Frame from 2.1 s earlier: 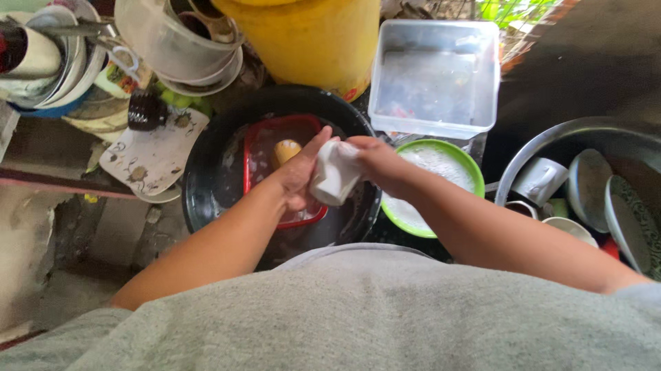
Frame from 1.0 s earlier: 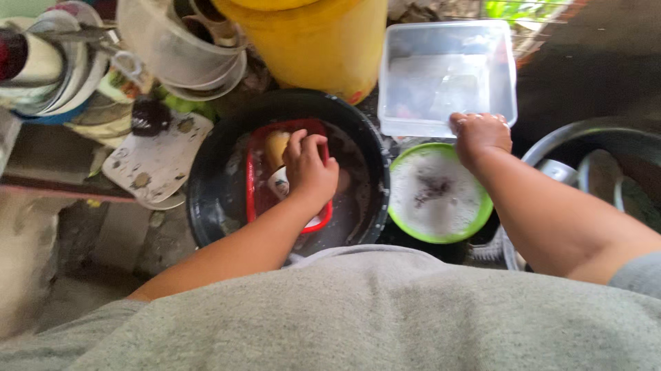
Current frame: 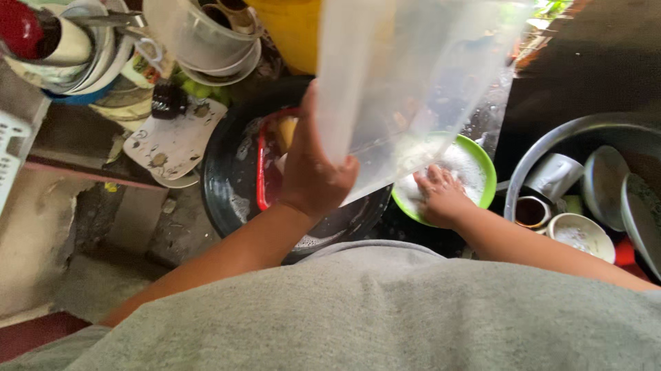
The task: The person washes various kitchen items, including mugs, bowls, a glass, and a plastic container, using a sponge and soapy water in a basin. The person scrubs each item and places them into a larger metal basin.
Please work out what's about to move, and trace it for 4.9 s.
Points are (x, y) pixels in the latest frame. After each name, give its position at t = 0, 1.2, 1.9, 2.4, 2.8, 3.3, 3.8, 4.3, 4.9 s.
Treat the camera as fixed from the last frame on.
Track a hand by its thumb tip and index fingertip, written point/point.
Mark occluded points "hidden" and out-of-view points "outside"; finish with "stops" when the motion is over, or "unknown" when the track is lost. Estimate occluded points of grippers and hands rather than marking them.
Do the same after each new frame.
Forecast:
clear square plastic container: (413, 82) (454, 171) (445, 129) (421, 135) (467, 106) (483, 119) (488, 85) (475, 94) (506, 107)
soapy sponge: (430, 182) (421, 132) (376, 209) (465, 188) (452, 195) (468, 189) (481, 184) (412, 177) hidden
left hand: (347, 155)/(312, 83) (372, 185)/(380, 164) (372, 152)/(373, 130) (357, 139)/(360, 132) (384, 96)/(385, 93) (412, 145)/(402, 127) (406, 106)/(395, 79) (410, 136)/(403, 123) (428, 142)/(403, 92)
right hand: (419, 205)/(419, 174) (401, 127)/(433, 95) (362, 205)/(362, 188) (468, 211)/(442, 198) (440, 206)/(441, 185) (417, 208)/(403, 167) (472, 188)/(467, 177) (424, 194)/(405, 165) (466, 198)/(467, 190)

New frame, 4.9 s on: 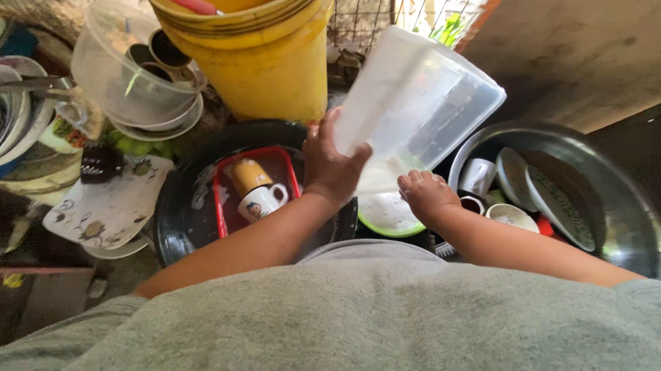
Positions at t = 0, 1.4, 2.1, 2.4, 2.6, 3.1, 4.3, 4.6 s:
clear square plastic container: (415, 111) (376, 110) (348, 139) (362, 148) (356, 149) (348, 150) (346, 158) (356, 160)
soapy sponge: hidden (385, 172) (363, 194) (353, 204) (346, 211) (392, 153) (310, 140) (296, 150)
left hand: (363, 148)/(336, 110) (315, 134)/(306, 114) (325, 160)/(313, 159) (342, 172)/(342, 177) (318, 165)/(301, 171) (305, 166)/(279, 166) (295, 176)/(278, 158) (294, 165)/(288, 155)
right hand: (407, 195)/(407, 188) (397, 189)/(375, 168) (397, 208)/(389, 202) (339, 210)/(339, 195) (349, 208)/(346, 210) (392, 158)/(394, 155) (321, 158)/(299, 134) (297, 165)/(288, 151)

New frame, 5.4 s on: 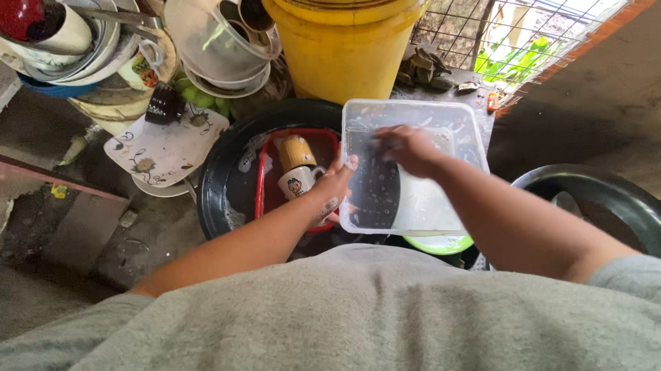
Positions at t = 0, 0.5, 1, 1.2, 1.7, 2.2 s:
clear square plastic container: (413, 168) (428, 166) (488, 105) (482, 108) (493, 118) (527, 104)
soapy sponge: (386, 147) (404, 134) (415, 156) (426, 158) (448, 164) (467, 169)
left hand: (356, 156)/(344, 145) (365, 165)/(356, 135) (421, 115)/(400, 72) (427, 118)/(392, 92) (425, 161)/(404, 135) (442, 144)/(414, 85)
right hand: (385, 157)/(380, 154) (401, 136)/(401, 121) (384, 186)/(389, 165) (393, 202)/(403, 181) (399, 196)/(401, 175) (456, 190)/(449, 167)

